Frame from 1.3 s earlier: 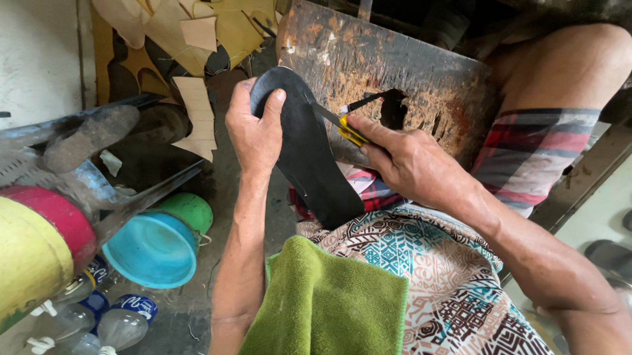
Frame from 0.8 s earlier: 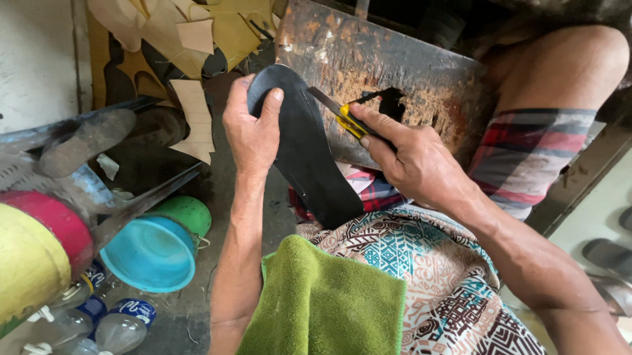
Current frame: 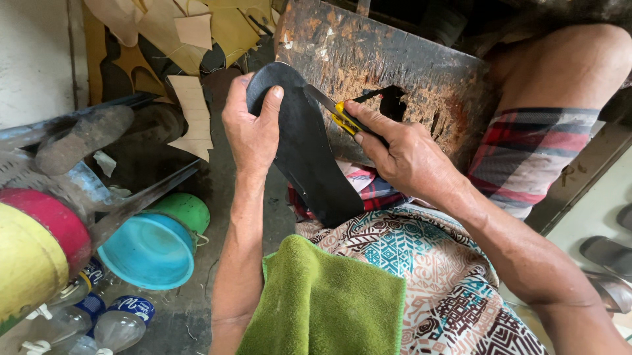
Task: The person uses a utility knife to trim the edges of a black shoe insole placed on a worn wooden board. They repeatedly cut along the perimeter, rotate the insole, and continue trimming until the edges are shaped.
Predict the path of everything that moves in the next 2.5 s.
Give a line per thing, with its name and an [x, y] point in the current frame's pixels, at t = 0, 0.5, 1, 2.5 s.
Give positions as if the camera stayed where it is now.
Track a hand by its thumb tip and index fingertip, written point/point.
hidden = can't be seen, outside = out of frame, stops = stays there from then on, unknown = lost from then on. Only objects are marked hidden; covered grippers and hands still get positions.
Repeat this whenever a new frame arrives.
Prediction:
black shoe insole: [301, 144] [302, 146] [304, 146] [313, 187]
yellow and black utility knife: [348, 118] [344, 126] [359, 141] [446, 170]
left hand: [276, 89]/[265, 81] [276, 89]/[265, 82] [276, 89]/[263, 82] [309, 123]/[299, 113]
right hand: [363, 137]/[348, 102] [360, 141]/[343, 103] [372, 157]/[356, 122] [476, 187]/[455, 167]

